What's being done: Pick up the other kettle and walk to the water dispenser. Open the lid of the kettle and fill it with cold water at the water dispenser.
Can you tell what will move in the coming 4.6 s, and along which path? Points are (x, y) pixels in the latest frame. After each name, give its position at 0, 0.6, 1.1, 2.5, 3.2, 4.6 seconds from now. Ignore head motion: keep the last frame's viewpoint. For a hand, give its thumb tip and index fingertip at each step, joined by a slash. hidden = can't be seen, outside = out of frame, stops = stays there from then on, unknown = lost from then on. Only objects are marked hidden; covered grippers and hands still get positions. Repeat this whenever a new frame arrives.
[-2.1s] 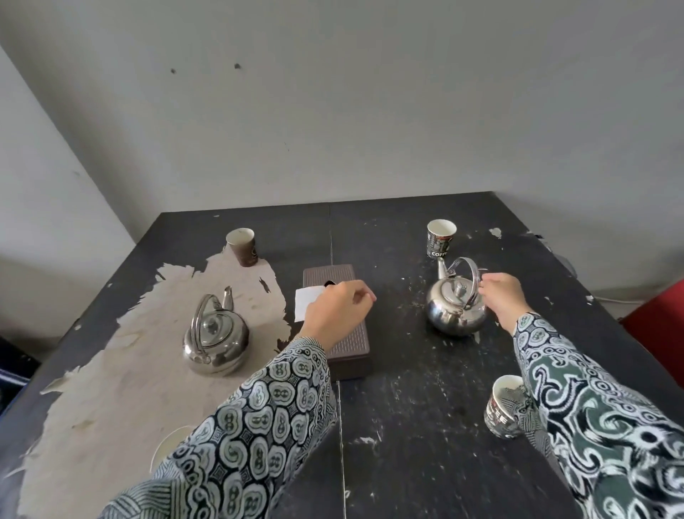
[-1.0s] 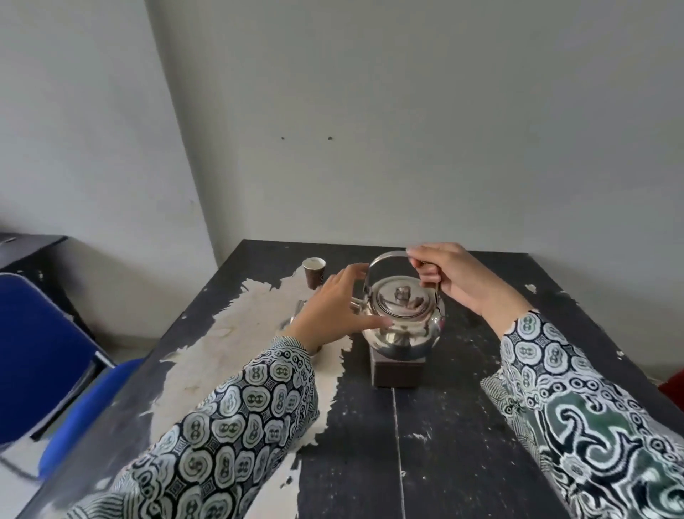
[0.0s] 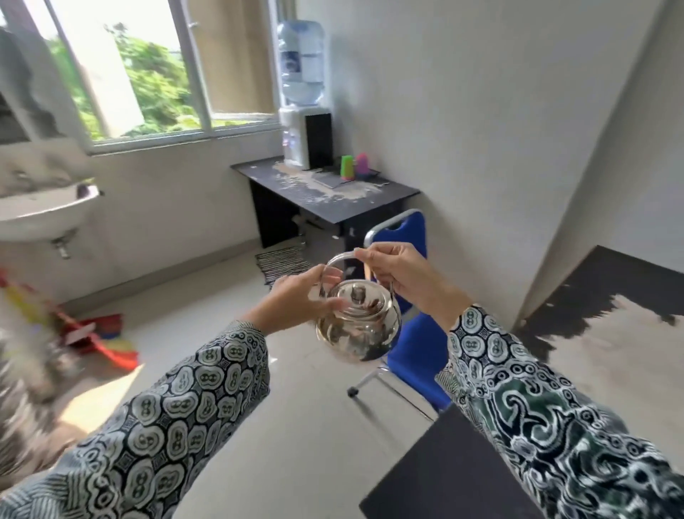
stainless steel kettle: (359, 320) (240, 254) (231, 197) (257, 147) (268, 149) (272, 158)
round steel kettle lid: (358, 299) (237, 240) (229, 187) (257, 141) (268, 145) (273, 154)
left hand: (355, 302)/(342, 276) (220, 199)/(231, 232) (223, 157)/(218, 182) (259, 135)/(257, 142) (273, 145)/(270, 145) (273, 155)/(280, 154)
right hand: (354, 253)/(367, 272) (231, 213)/(240, 221) (231, 170)/(234, 177) (261, 138)/(260, 139) (274, 146)/(271, 146) (275, 154)/(276, 159)

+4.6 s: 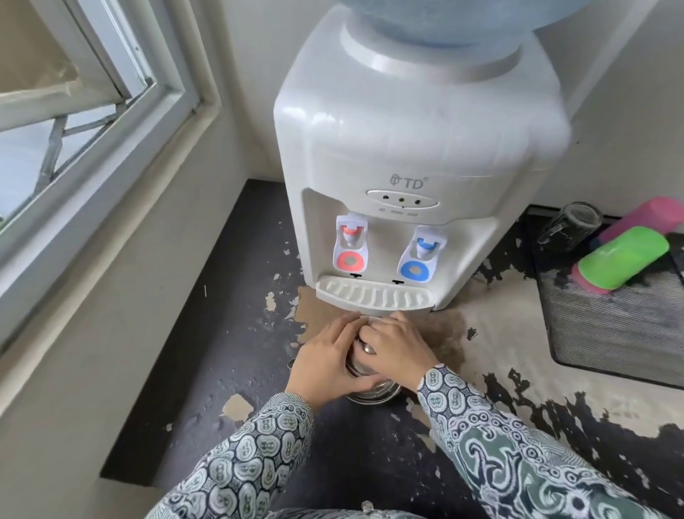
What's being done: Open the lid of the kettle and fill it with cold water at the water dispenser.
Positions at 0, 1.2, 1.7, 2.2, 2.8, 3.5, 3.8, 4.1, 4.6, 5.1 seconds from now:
stainless steel kettle: (373, 377) (374, 372) (372, 365) (371, 363) (388, 337) (394, 306) (400, 309) (405, 305) (399, 302) (400, 302)
round steel kettle lid: (366, 354) (370, 346) (427, 325) (423, 365) stops
left hand: (391, 374)/(370, 320) (389, 378)/(356, 328) (384, 389)/(368, 322) (385, 398)/(357, 322) (399, 383)/(367, 301) (416, 321)/(385, 256) (416, 325)/(380, 255) (415, 323)/(376, 254) stops
right hand: (357, 340)/(367, 350) (364, 324)/(375, 328) (424, 302)/(421, 315) (412, 353)/(421, 336) (411, 317)/(417, 301) (411, 273)/(422, 272) (430, 270)/(427, 285) (450, 262)/(429, 267) (418, 298)/(420, 288) (422, 303)/(421, 294)

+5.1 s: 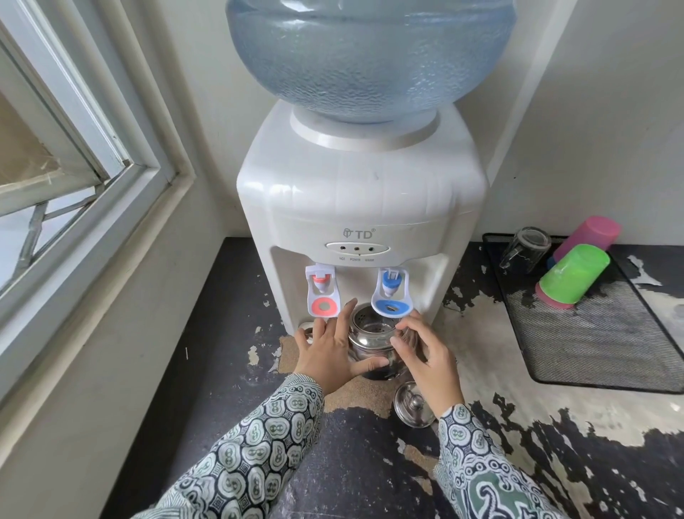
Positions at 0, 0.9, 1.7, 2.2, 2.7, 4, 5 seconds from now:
stainless steel kettle: (375, 340) (376, 342) (387, 343) (388, 344) (388, 344) (360, 386) (350, 407)
round steel kettle lid: (414, 405) (414, 405) (414, 405) (414, 405) (414, 405) hidden (397, 354)
left hand: (388, 357)/(352, 295) (394, 362)/(354, 297) (402, 370)/(357, 302) (401, 369)/(355, 301) (401, 368)/(351, 300) (380, 437)/(315, 347) (370, 458)/(314, 374)
right hand: (393, 340)/(394, 330) (397, 342)/(395, 331) (417, 323)/(405, 328) (400, 290)/(411, 317) (401, 298)/(402, 314) (379, 397)/(390, 369) (395, 363)/(405, 355)

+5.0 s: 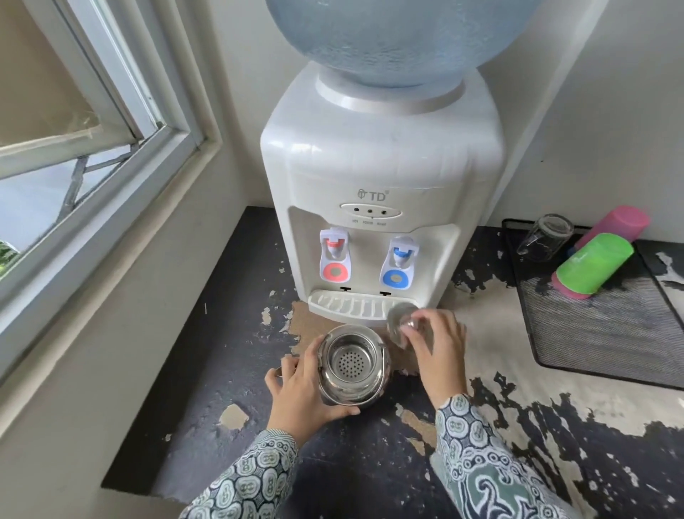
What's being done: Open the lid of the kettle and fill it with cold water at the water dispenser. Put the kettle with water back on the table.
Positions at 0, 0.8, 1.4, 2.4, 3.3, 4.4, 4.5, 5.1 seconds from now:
stainless steel kettle: (353, 366) (342, 374) (338, 374) (344, 380) outside hidden hidden hidden
round steel kettle lid: (403, 323) (342, 361) (345, 361) (344, 366) outside hidden hidden hidden
left hand: (367, 412)/(321, 334) (351, 420)/(328, 336) (332, 418)/(325, 333) (336, 361)/(336, 348) (611, 488)/(546, 507) unknown
right hand: (400, 329)/(410, 323) (347, 361)/(337, 338) (340, 366)/(338, 342) (358, 359)/(358, 347) outside unknown

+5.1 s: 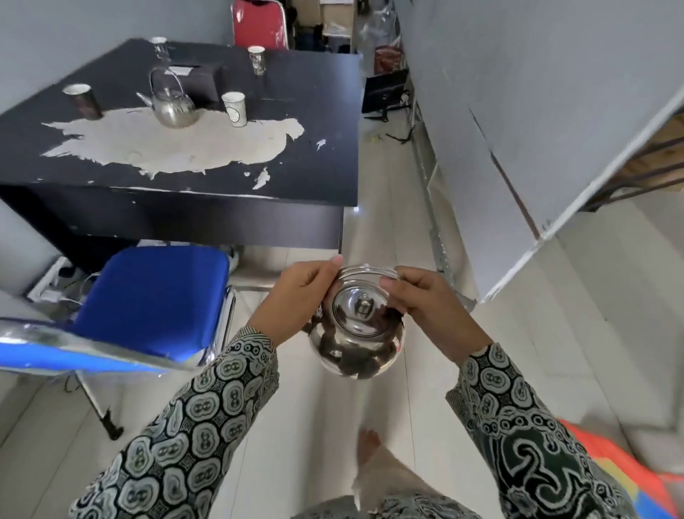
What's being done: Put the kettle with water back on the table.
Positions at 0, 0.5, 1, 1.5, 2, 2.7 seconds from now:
stainless steel kettle: (358, 327) (390, 158) (367, 82) (352, 54) (322, 35) outside
round steel kettle lid: (361, 307) (391, 147) (364, 74) (346, 47) (316, 30) outside
left hand: (338, 251)/(325, 297) (367, 118)/(360, 150) (343, 52)/(343, 75) (319, 30)/(332, 40) (296, 11)/(295, 21) (261, 5)/outside
right hand: (379, 283)/(395, 303) (403, 121)/(409, 131) (370, 55)/(379, 58) (346, 33)/(351, 35) (321, 24)/(316, 21) outside

